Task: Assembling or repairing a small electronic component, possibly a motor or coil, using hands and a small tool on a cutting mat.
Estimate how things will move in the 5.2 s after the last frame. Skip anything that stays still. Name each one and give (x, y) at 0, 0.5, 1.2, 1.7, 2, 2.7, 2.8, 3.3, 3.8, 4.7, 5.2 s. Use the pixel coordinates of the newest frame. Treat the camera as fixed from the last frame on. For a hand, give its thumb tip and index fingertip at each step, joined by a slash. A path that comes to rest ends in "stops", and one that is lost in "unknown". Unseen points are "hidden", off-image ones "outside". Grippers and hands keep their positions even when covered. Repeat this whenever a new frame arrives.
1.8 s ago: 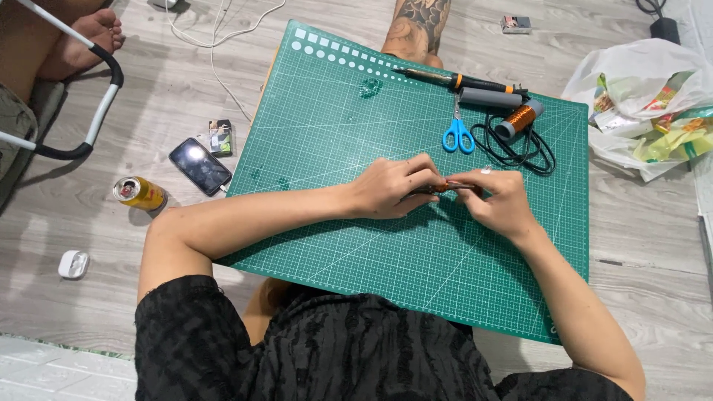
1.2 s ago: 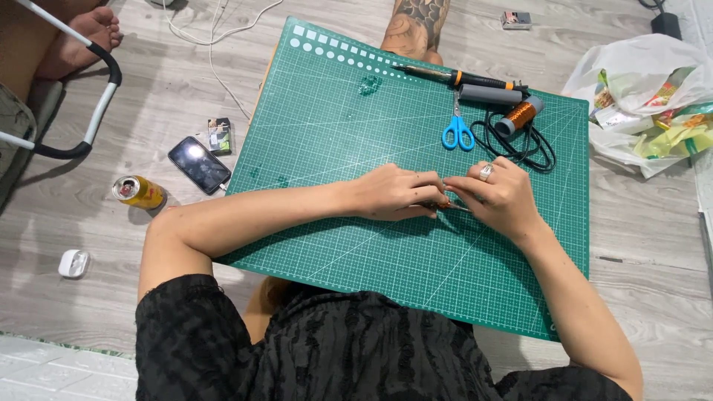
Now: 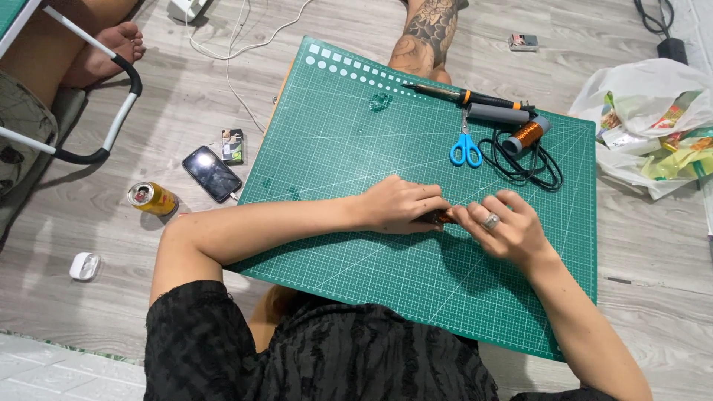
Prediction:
copper-wound motor armature: (435, 216) (433, 214) (437, 194) (435, 205) (433, 214) (426, 205) (424, 207) (413, 197) stops
left hand: (440, 227)/(447, 203) (443, 225)/(444, 207) (444, 204)/(436, 194) (444, 216)/(438, 200) (442, 227)/(438, 210) (437, 215)/(442, 196) (437, 221)/(448, 195) (347, 362)/(343, 341) (302, 342)/(299, 322) (272, 337)/(266, 308) (280, 145)/(275, 148)
right hand: (454, 204)/(464, 211) (456, 210)/(472, 214) (456, 209)/(454, 209) (456, 204)/(452, 207) (457, 206)/(451, 195) (456, 212)/(445, 202) (452, 212)/(448, 204) (458, 200)/(437, 189) stops

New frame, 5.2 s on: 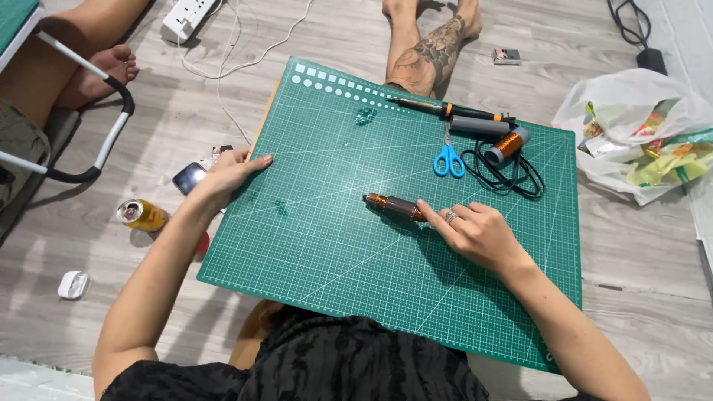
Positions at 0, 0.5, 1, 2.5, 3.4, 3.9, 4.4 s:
copper-wound motor armature: (399, 207) (394, 206) (394, 201) (412, 206) (409, 268) (400, 264) (415, 256)
left hand: (268, 160)/(263, 163) (258, 160)/(258, 174) (255, 157)/(259, 178) (427, 216)/(419, 200) (415, 276)/(415, 261) (405, 298)/(410, 283) (420, 282)/(418, 280)
right hand: (439, 215)/(421, 204) (438, 206)/(416, 199) (441, 193)/(416, 189) (436, 211)/(427, 191) (419, 240)/(430, 229) (437, 224)/(405, 192) (454, 207)/(441, 172)

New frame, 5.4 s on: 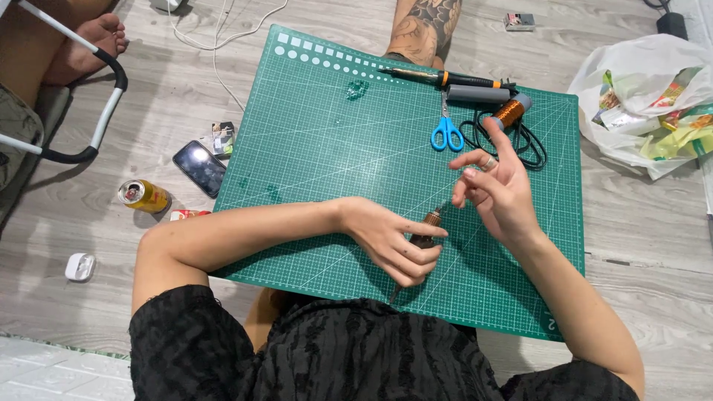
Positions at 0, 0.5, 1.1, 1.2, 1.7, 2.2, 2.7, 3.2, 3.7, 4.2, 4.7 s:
left hand: (422, 265)/(422, 269) (419, 263)/(424, 264) (425, 260)/(427, 264) stops
right hand: (471, 171)/(489, 119) (467, 176)/(522, 110) (466, 173)/(498, 117) (484, 166)/(529, 114) (499, 159)/(546, 110) (449, 187)/(435, 151) (443, 204)/(433, 176) (493, 157)/(490, 146) (472, 162)/(470, 145) (439, 205)/(431, 201) (445, 191)/(444, 192)

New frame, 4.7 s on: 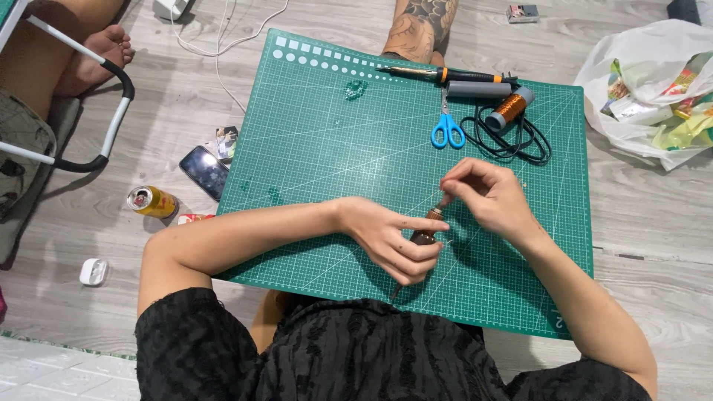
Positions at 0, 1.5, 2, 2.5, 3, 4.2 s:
left hand: (428, 253)/(426, 265) (426, 261)/(426, 275) (430, 253)/(433, 267) (435, 248)/(439, 256) (429, 248)/(434, 259) (433, 245)/(435, 253)
right hand: (446, 187)/(446, 189) (444, 208)/(438, 212) (449, 181)/(449, 187) (498, 148)/(494, 158) (446, 202)/(437, 194) (462, 172)/(462, 169)

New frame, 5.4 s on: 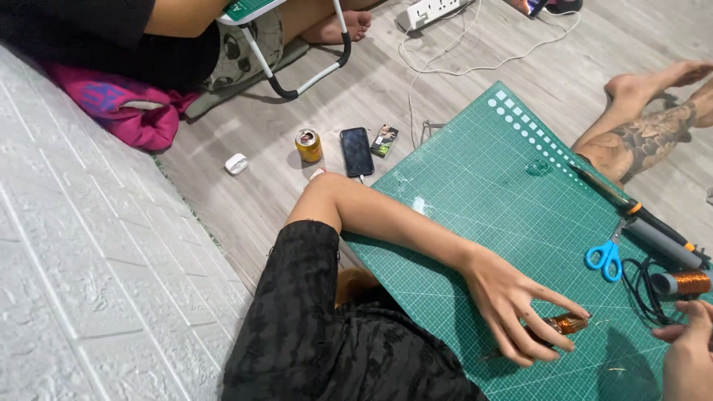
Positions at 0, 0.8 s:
right hand: (702, 311)/(695, 305) (651, 294)/(646, 304)

